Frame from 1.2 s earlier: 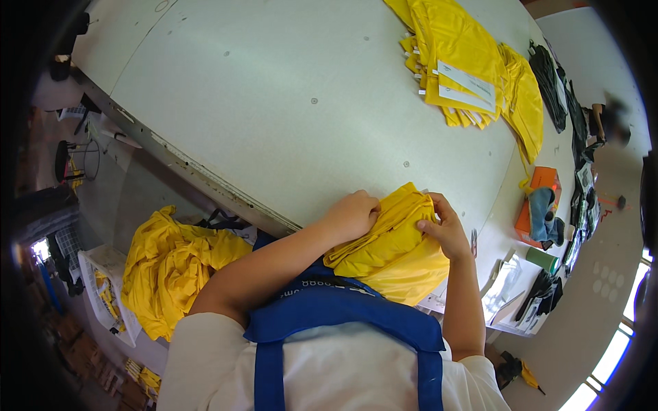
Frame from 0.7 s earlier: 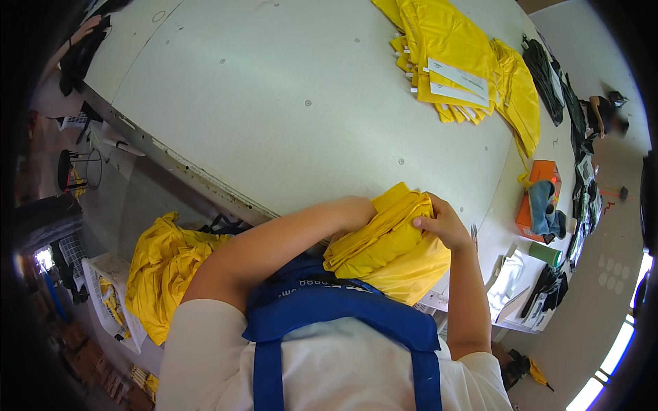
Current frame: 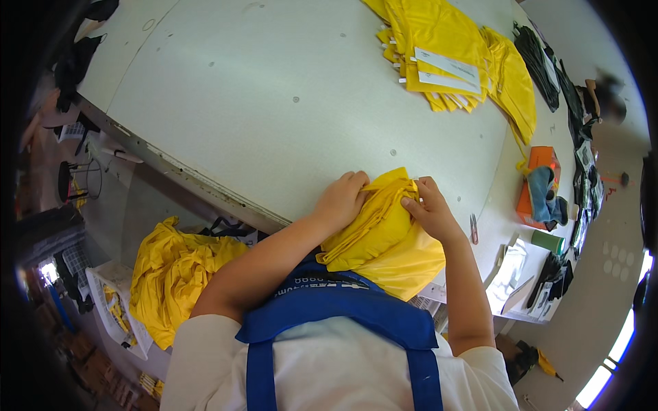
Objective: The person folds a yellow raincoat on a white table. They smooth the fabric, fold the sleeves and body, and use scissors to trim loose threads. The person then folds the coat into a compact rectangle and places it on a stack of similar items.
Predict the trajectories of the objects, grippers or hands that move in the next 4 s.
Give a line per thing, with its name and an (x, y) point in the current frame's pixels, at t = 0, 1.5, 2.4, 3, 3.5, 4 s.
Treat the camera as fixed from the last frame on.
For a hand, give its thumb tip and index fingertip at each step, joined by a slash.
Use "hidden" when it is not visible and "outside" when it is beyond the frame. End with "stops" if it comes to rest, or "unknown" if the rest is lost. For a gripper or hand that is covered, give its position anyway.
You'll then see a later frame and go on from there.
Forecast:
folded yellow raincoat: (374, 225) (376, 204) (381, 192) hidden hidden hidden
yellow zippered pouch: (409, 263) (418, 216) (420, 207) (416, 203) (407, 204) (409, 204)
left hand: (365, 191)/(364, 185) (344, 215)/(341, 214) (356, 210)/(355, 186) (380, 207)/(380, 200) (369, 195)/(367, 190) (368, 196)/(368, 190)
right hand: (402, 199)/(403, 187) (351, 243)/(354, 229) (367, 211)/(380, 180) (366, 211)/(380, 184) (356, 240)/(354, 232) (358, 235)/(358, 231)

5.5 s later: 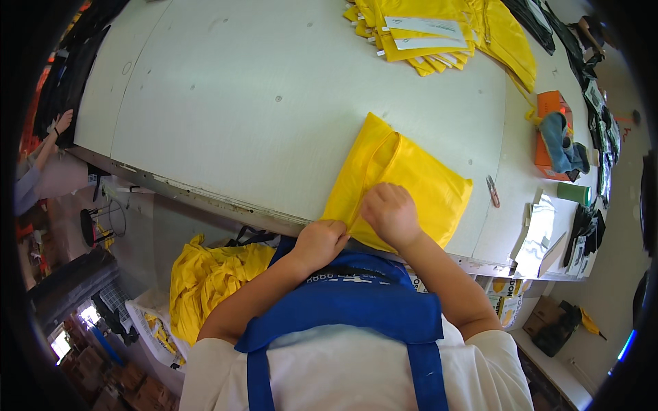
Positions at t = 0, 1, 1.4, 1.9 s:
yellow zippered pouch: (401, 183) (383, 217) (390, 210) (397, 212)
left hand: (348, 238)/(340, 237) (362, 180)/(352, 169) (360, 178)/(346, 169) (378, 177)/(368, 168)
right hand: (369, 201)/(373, 200) (374, 173)/(388, 157) (367, 210)/(372, 201) (395, 198)/(413, 184)

